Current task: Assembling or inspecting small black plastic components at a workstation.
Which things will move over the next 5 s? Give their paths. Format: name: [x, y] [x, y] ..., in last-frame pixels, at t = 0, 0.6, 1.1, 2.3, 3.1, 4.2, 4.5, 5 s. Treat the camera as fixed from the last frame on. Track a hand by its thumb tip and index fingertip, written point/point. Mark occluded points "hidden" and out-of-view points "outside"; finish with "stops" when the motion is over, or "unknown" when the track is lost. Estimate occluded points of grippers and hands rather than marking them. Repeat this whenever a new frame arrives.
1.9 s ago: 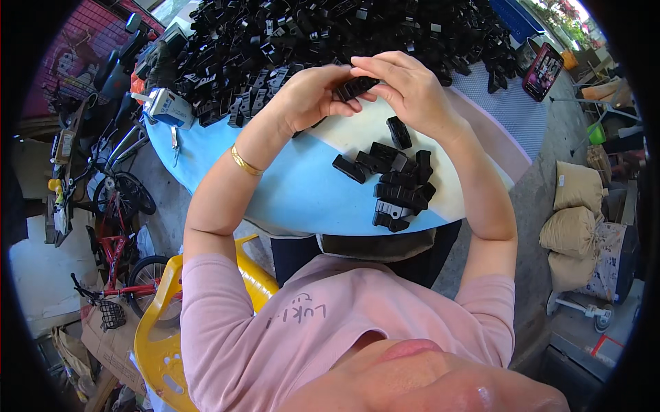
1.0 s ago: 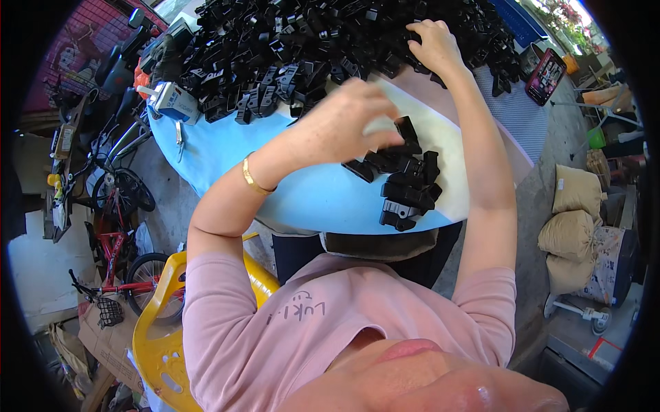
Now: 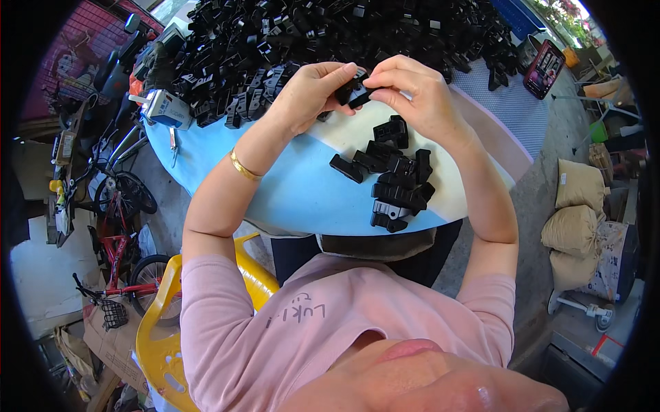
black plastic clip: [352, 89] [364, 101] [398, 174] [387, 183] hidden hidden hidden hidden
black plastic clip: hidden hidden hidden [355, 71] [402, 174] hidden hidden hidden
black plastic clip: hidden hidden hidden hidden hidden [351, 74] [350, 79] [355, 86]
left hand: [354, 65]/[365, 78] [378, 124]/[376, 92] [397, 190]/[416, 159] [349, 76]/[356, 59] [394, 183]/[418, 150] [339, 48]/[356, 67] [344, 54]/[356, 75] [354, 66]/[363, 83]
right hand: [376, 94]/[370, 83] [398, 87]/[385, 71] [399, 2]/outside [363, 87]/[366, 63] [446, 9]/outside [375, 74]/[359, 57] [370, 83]/[351, 56] [359, 93]/[347, 57]

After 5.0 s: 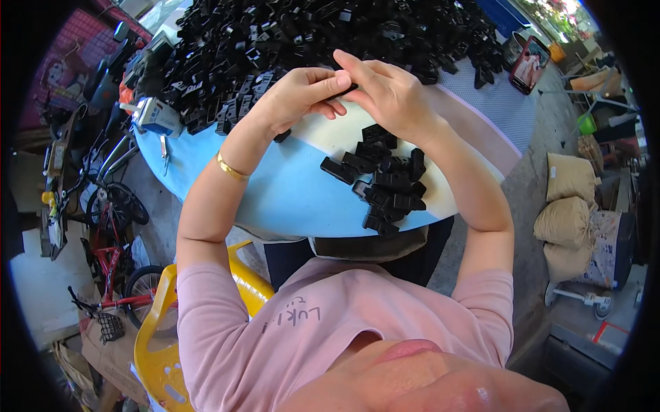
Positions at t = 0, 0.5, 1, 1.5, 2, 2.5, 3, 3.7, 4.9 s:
black plastic clip: [344, 90] [379, 137] [389, 131] stops
left hand: [344, 69]/[352, 86] [382, 152]/[391, 130] [336, 92]/[343, 68] [353, 99]/[345, 79] [349, 74]/[349, 58] [333, 64]/[349, 56] [343, 79]/[344, 60] [350, 81]/[352, 66] [348, 95]/[358, 72]
right hand: [349, 96]/[337, 61] [414, 41]/[411, 28] [401, 56]/[395, 42] [401, 47]/[398, 29] [370, 74]/[365, 44] [358, 81]/[357, 58] [361, 79]/[359, 55] [346, 96]/[351, 65] [392, 69]/[397, 57]

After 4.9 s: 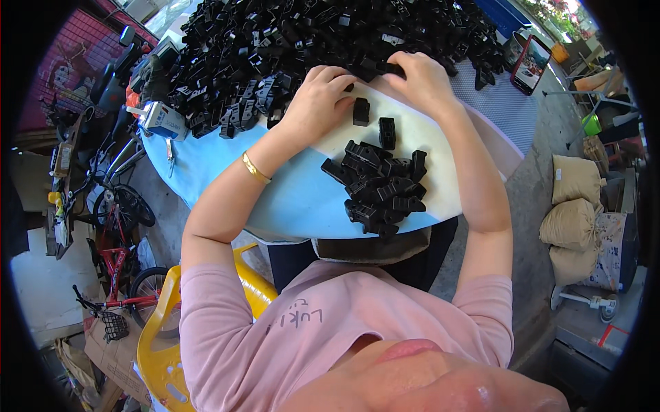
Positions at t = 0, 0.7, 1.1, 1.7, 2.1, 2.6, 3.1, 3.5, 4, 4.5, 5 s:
black plastic clip: [392, 70] [357, 84] [352, 78] [343, 93] [392, 176] hidden hidden hidden hidden hidden hidden
black plastic clip: hidden hidden hidden hidden [338, 82] [357, 66] [358, 67] [350, 79] [340, 84] hidden hidden
left hand: [348, 99]/[356, 76] [336, 68]/[354, 68] [331, 62]/[348, 73] [360, 93]/[362, 93] [388, 190]/[405, 165] [310, 110]/[306, 96] [338, 84]/[341, 62] [339, 86]/[342, 65] [343, 80]/[348, 66] [387, 199]/[414, 138] [338, 145]/[325, 124]
right hand: [391, 72]/[396, 60] [366, 92]/[362, 75] [363, 89]/[361, 64] [361, 101]/[351, 74] [361, 75]/[357, 63] [361, 78]/[359, 58] [361, 73]/[362, 60] [347, 90]/[357, 67] [354, 93]/[365, 49] [352, 80]/[342, 69] [324, 100]/[314, 90]

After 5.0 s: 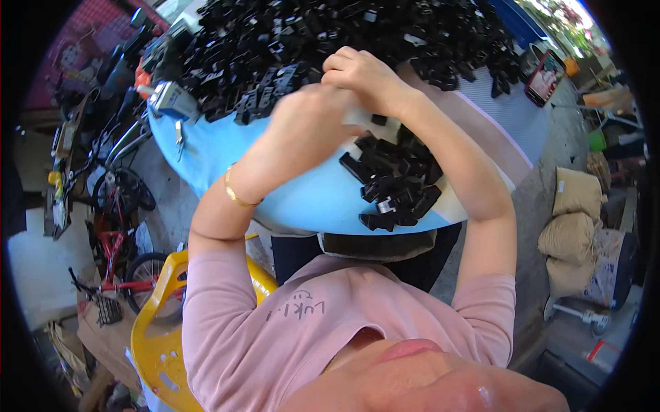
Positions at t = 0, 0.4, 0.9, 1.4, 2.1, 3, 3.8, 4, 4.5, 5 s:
black plastic clip: hidden [373, 78] [364, 86] [355, 106] [355, 82] hidden hidden hidden hidden hidden
black plastic clip: hidden [354, 129] [354, 129] [354, 129] [354, 129] [361, 113] [370, 149] stops
black plastic clip: hidden hidden hidden hidden hidden hidden [345, 79] [354, 95] [365, 68] [367, 83]
left hand: [354, 140]/[343, 118] [324, 119]/[332, 108] [351, 81]/[360, 73] [358, 90]/[367, 89] [368, 87]/[370, 79] [366, 125]/[366, 103] [342, 102]/[342, 76] [347, 103]/[357, 72] [364, 82]/[360, 55] [353, 69]/[370, 75]
right hand: [340, 94]/[331, 83] [372, 91]/[374, 74] [382, 96]/[377, 76] [376, 114]/[369, 100] [385, 89]/[388, 59] [370, 66]/[372, 46] [380, 81]/[382, 63] [373, 88]/[373, 69] [380, 80]/[377, 63] [385, 86]/[378, 66]

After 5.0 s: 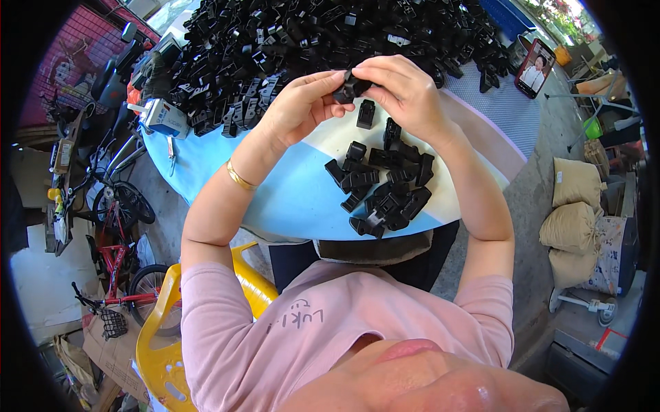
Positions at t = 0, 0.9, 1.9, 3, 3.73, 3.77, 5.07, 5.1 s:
black plastic clip: [351, 88] [344, 99] [370, 134] [370, 134] [370, 134] [370, 134] hidden hidden
black plastic clip: hidden hidden [373, 70] [347, 76] [346, 96] [345, 97] hidden hidden
left hand: [336, 74]/[355, 79] [358, 105]/[362, 94] [330, 89]/[337, 69] [341, 75]/[346, 59] [337, 75]/[353, 83] [337, 77]/[353, 86] [326, 89]/[325, 75] [322, 88]/[321, 75]
right hand: [369, 89]/[361, 69] [363, 106]/[357, 82] [372, 79]/[370, 59] [357, 84]/[357, 68] [361, 101]/[354, 85] [361, 103]/[354, 87] [379, 51]/[373, 42] [381, 50]/[375, 39]

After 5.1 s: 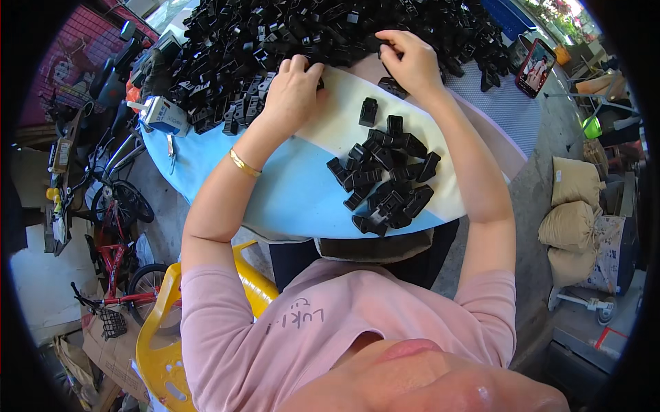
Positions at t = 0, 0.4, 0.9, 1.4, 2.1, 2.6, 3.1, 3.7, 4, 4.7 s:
black plastic clip: [319, 82] [343, 89] [363, 83] [361, 81] [337, 89] [335, 152] stops
black plastic clip: hidden hidden hidden hidden [398, 88] [388, 84] [389, 75] [390, 76] [390, 78] [393, 84]
left hand: [327, 86]/[325, 72] [333, 99]/[346, 79] [353, 94]/[353, 64] [360, 91]/[359, 68] [341, 85]/[349, 72] [352, 96]/[352, 83] [345, 56]/[344, 44] [342, 68]/[349, 57] [376, 52]/[375, 38] [376, 61]/[383, 47]
right hand: [385, 49]/[380, 38] [378, 75]/[374, 60] [371, 65]/[366, 73] [372, 66]/[378, 73] [410, 48]/[409, 44] [393, 91]/[395, 74] [393, 81]/[392, 66] [394, 83]/[393, 71] [392, 84]/[391, 71] [400, 91]/[398, 82]

